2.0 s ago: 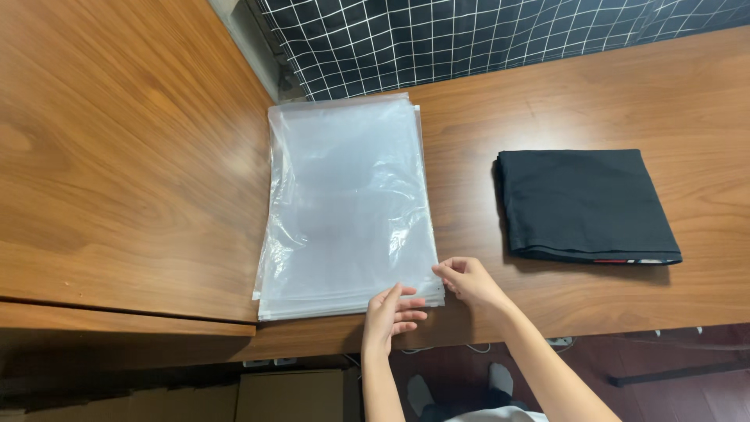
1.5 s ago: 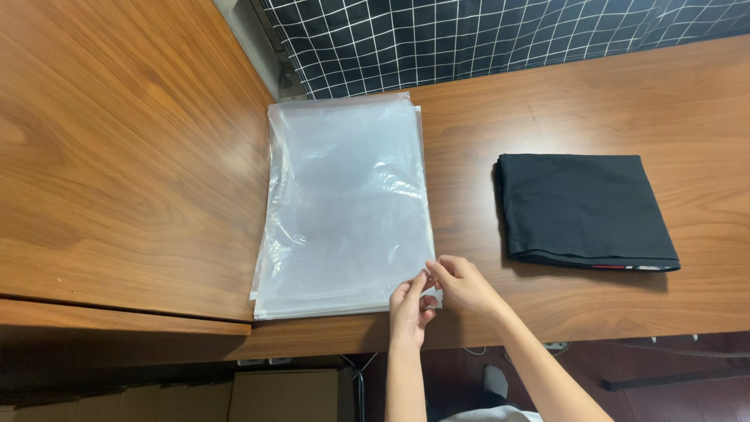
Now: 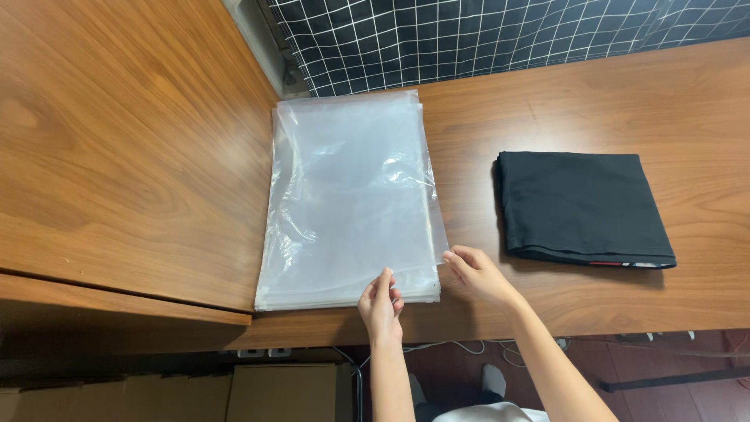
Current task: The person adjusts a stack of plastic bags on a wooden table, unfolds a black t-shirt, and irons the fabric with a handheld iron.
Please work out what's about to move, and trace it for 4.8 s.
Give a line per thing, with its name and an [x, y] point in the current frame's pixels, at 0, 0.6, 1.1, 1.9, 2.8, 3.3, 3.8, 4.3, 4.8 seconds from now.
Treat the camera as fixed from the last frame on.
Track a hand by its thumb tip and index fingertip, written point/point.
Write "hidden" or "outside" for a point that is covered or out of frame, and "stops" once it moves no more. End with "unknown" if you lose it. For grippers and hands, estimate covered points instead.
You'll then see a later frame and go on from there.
left hand: [390, 270]/[390, 278] [374, 272]/[375, 277] [354, 279]/[356, 285] [323, 289]/[327, 294] [277, 298]/[284, 304] [267, 289]/[272, 307] [310, 233]/[290, 213] [315, 233]/[294, 217] [321, 187]/[304, 165]
right hand: [445, 252]/[454, 273] [451, 252]/[459, 273] [465, 248]/[475, 269] [479, 246]/[493, 267] [457, 260]/[467, 281] [444, 251]/[453, 270] [385, 185]/[377, 163] [381, 195]/[372, 173] [380, 197]/[373, 175]

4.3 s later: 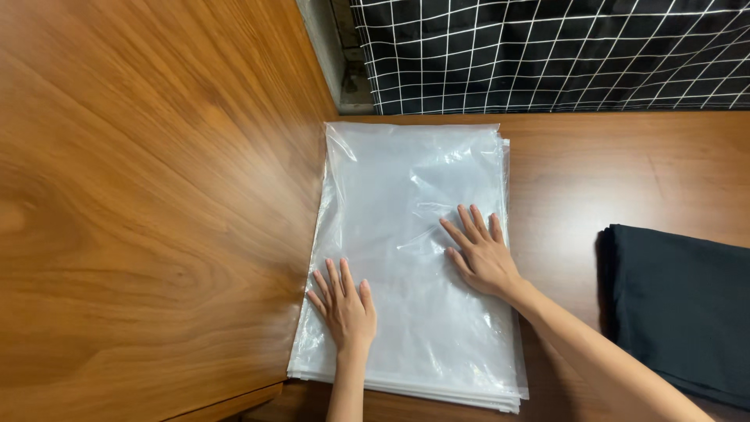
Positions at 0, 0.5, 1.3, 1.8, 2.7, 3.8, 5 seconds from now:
black printed t-shirt: [686, 311] [686, 311] [686, 311] [686, 311] [686, 311] [686, 311] [749, 288]
left hand: [363, 285]/[340, 262] [378, 233]/[361, 205] [365, 224]/[343, 206] [384, 195]/[372, 170] [384, 192]/[372, 170] [440, 298]/[434, 269] [608, 294]/[593, 301]
right hand: [448, 251]/[440, 221] [447, 252]/[439, 223] [449, 252]/[441, 223] [451, 252]/[443, 224] [463, 164]/[464, 141] [612, 340]/[644, 285] outside

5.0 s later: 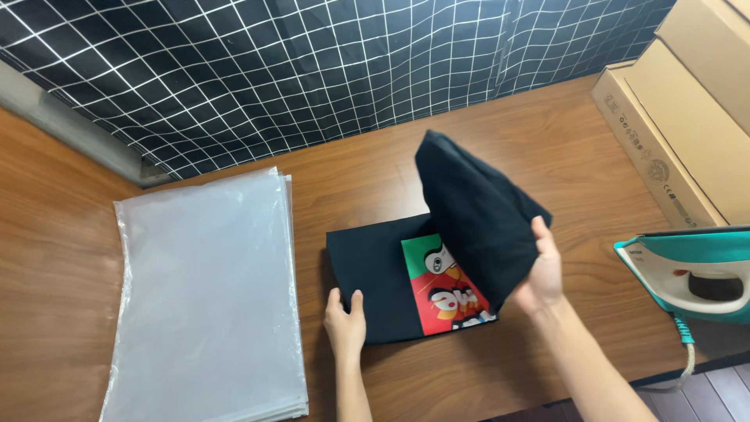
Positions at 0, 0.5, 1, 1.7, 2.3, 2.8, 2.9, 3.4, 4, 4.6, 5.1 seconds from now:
black printed t-shirt: [445, 258] [443, 278] [440, 278] [472, 325] [455, 283] [453, 287] [453, 287] [455, 316] [453, 339] [460, 337] [461, 320]
left hand: [357, 292]/[350, 301] [317, 307]/[297, 289] [320, 319]/[298, 314] [351, 339]/[357, 332] [315, 238]/[327, 220] [370, 252]/[357, 233] [370, 256]/[358, 235] [354, 271]/[351, 263] [329, 313]/[331, 314] [333, 316]/[322, 328] [312, 256]/[320, 255]
right hand: [535, 220]/[495, 210] [588, 273]/[591, 251] [565, 254]/[581, 251] [597, 276]/[591, 270] [556, 178]/[547, 179] [511, 187]/[513, 185] [490, 207]/[494, 191] [494, 232]/[498, 217] [519, 262]/[529, 268] [552, 267]/[576, 265] [555, 192]/[544, 201]

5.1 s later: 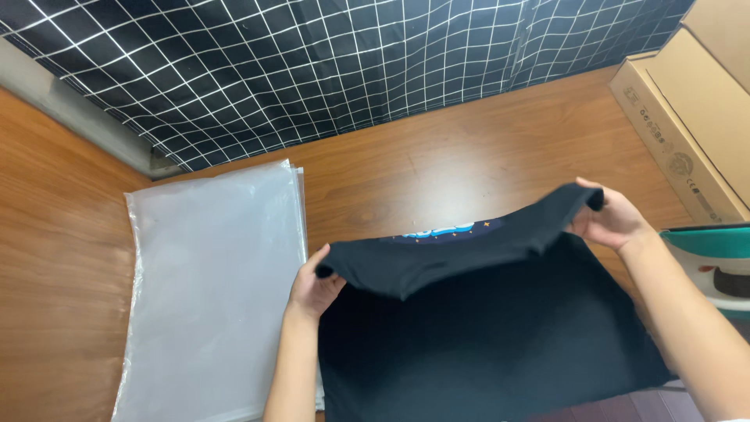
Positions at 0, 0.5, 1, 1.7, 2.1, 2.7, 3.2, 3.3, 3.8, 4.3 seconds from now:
black printed t-shirt: [480, 311] [454, 258] [450, 267] [452, 276] [452, 274] stops
left hand: [329, 246]/[337, 245] [385, 214]/[371, 196] [393, 266]/[392, 223] [263, 250]/[253, 230] [247, 282]/[231, 263] [326, 245]/[316, 225] [377, 260]/[362, 235] [384, 269]/[369, 245] [372, 294]/[357, 268] [378, 306]/[362, 277]
right hand: [577, 181]/[565, 191] [495, 166]/[492, 157] [493, 232]/[467, 209] [599, 184]/[581, 152] [630, 179]/[636, 157] [548, 183]/[555, 164] [510, 211]/[513, 185] [501, 226]/[501, 204] [581, 266]/[574, 243] outside

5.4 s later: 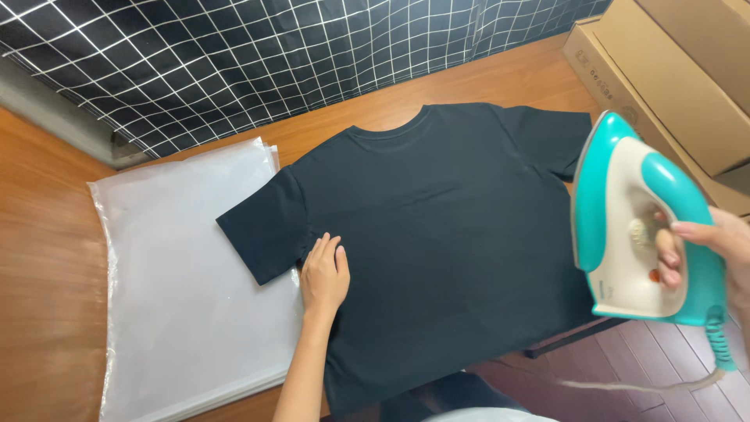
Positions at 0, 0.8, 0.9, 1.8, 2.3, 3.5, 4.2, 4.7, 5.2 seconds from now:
teal and white iron: [639, 229] [337, 270] [332, 266] [331, 190] [341, 229] [425, 229] [351, 228] [350, 191] [343, 195]
left hand: [339, 251]/[338, 238] [277, 211]/[286, 189] [283, 207]/[285, 188] stops
right hand: [677, 228]/[656, 226] [317, 248]/[323, 254] [311, 244]/[316, 251] [307, 169]/[325, 177] [320, 194]/[327, 203] [414, 188]/[417, 199] [333, 215]/[342, 222] [327, 156]/[333, 167] [321, 168]/[331, 181]

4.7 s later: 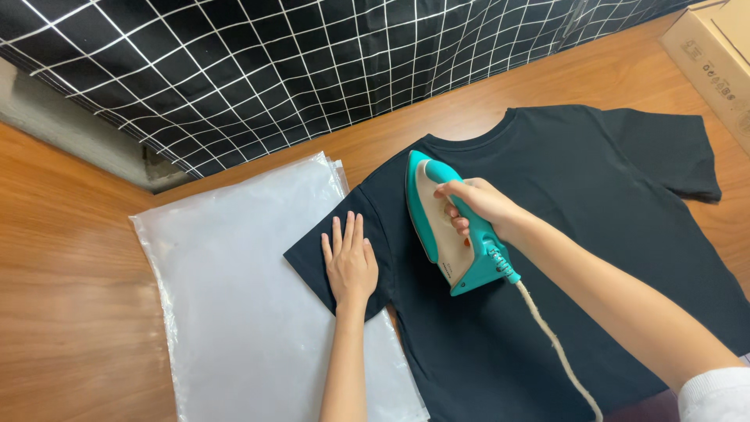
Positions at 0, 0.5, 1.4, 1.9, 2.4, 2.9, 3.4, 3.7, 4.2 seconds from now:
teal and white iron: [454, 225] [453, 233] [446, 250] [457, 250] [463, 318] [460, 321] [600, 298] [618, 291] [537, 284]
left hand: [364, 241]/[360, 216] [364, 240]/[360, 215] [365, 241]/[360, 216] [364, 240]/[360, 215] [364, 239]/[360, 215] [365, 240]/[360, 215] [364, 241]/[360, 216] [358, 236]/[354, 211] [437, 258]/[437, 233]
right hand: [437, 189]/[437, 199] [435, 206]/[448, 221] [429, 214]/[432, 222] [443, 209]/[444, 219] [452, 291]/[454, 298] [442, 295]/[444, 301] [597, 260]/[590, 268] [626, 248]/[614, 255] [520, 254]/[525, 265]

